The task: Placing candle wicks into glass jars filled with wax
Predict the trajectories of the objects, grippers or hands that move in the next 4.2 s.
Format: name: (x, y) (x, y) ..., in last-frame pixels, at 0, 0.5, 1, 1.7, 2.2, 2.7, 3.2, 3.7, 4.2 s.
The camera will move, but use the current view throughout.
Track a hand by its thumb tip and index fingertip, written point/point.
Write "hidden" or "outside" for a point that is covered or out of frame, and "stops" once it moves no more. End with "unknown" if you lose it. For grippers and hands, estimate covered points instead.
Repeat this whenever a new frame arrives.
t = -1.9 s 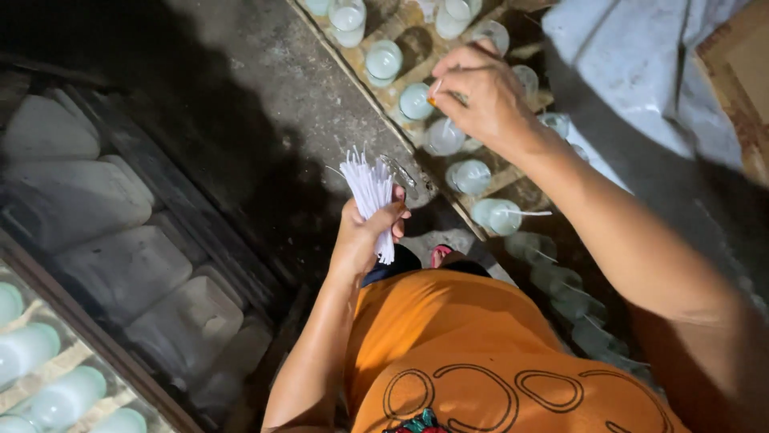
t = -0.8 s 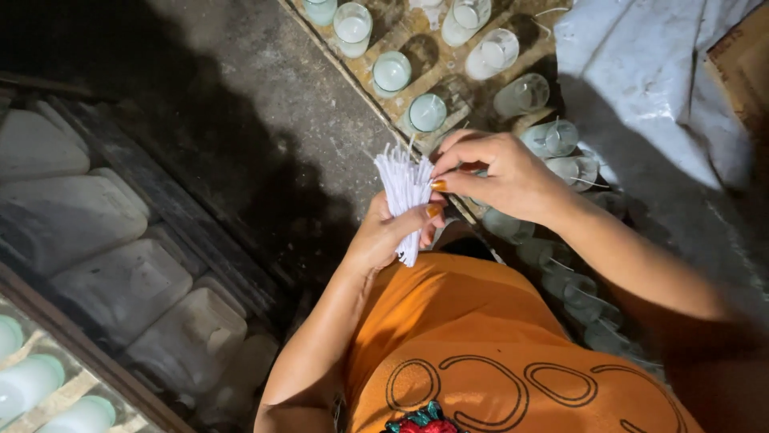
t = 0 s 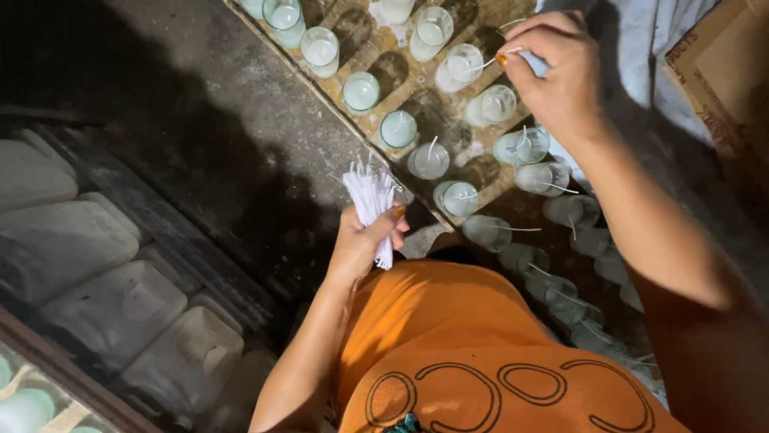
bundle of white wicks: (374, 207) (367, 207) (384, 205) (389, 206) (355, 213) (338, 217) (356, 203) (364, 204) (335, 216)
single white wick: (487, 64) (472, 61) stops
single white wick: hidden hidden hidden (424, 197) (487, 33) (443, 17) stops
single white wick: hidden hidden hidden hidden hidden hidden hidden (394, 177) (383, 82)
left hand: (397, 210)/(403, 211) (389, 208)/(395, 208) (408, 213)/(414, 203) (421, 208)/(424, 215) (378, 217)/(386, 214) (360, 216)/(367, 219) (380, 208)/(390, 213) (397, 200)/(404, 211) (360, 213)/(367, 212)
right hand: (511, 52)/(503, 50) (485, 46)/(484, 45) (461, 87)/(465, 95) (435, 189)/(434, 183) (491, 29)/(488, 37) (458, 4)/(459, 1) (452, 29)/(453, 25) (404, 185)/(404, 181) (402, 64)/(399, 65)

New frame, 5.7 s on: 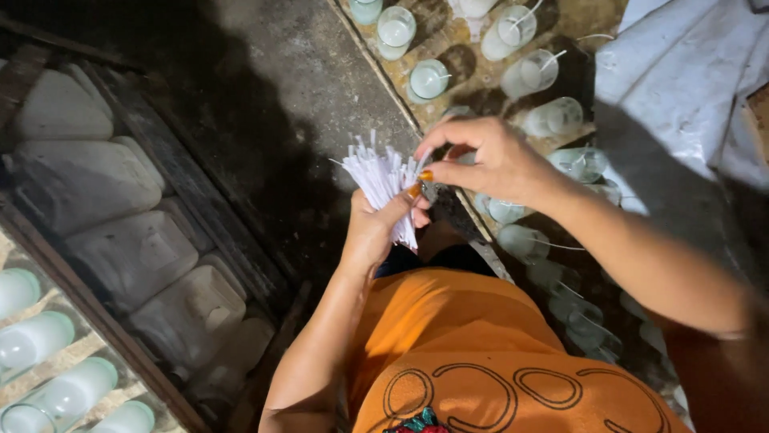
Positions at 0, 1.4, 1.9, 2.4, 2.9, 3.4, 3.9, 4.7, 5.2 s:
bundle of white wicks: (383, 189) (334, 186) (340, 179) (382, 168) (383, 162) (338, 175) (339, 176) (582, 301) outside
single white wick: (421, 166) (406, 18) (405, 21) (397, 19) (397, 19) (397, 19) (397, 19) hidden hidden
single white wick: hidden hidden hidden (404, 149) (431, 127) (467, 43) outside hidden hidden
left hand: (418, 191)/(420, 196) (357, 184)/(363, 185) (366, 179)/(372, 177) (417, 173)/(417, 177) (417, 169)/(422, 178) (365, 175)/(374, 178) (367, 176)/(375, 178) (586, 345)/(582, 341) outside
right hand: (434, 169)/(426, 159) (414, 13)/(412, 18) (406, 23)/(401, 19) (414, 153)/(413, 147) (450, 110)/(446, 108) unknown

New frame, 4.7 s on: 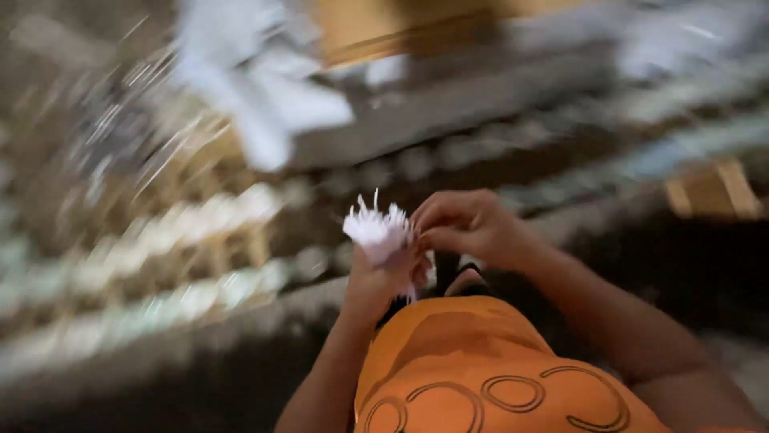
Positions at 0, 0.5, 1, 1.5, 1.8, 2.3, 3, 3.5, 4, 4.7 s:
bundle of white wicks: (382, 241) (623, 255) outside outside outside outside outside outside outside outside
single white wick: hidden (681, 259) outside outside outside outside outside outside outside outside
left hand: (421, 246)/(417, 248) (652, 276)/(640, 280) outside outside outside outside outside outside outside outside
right hand: (421, 240)/(415, 236) (690, 258)/(685, 254) outside outside outside outside outside outside outside outside

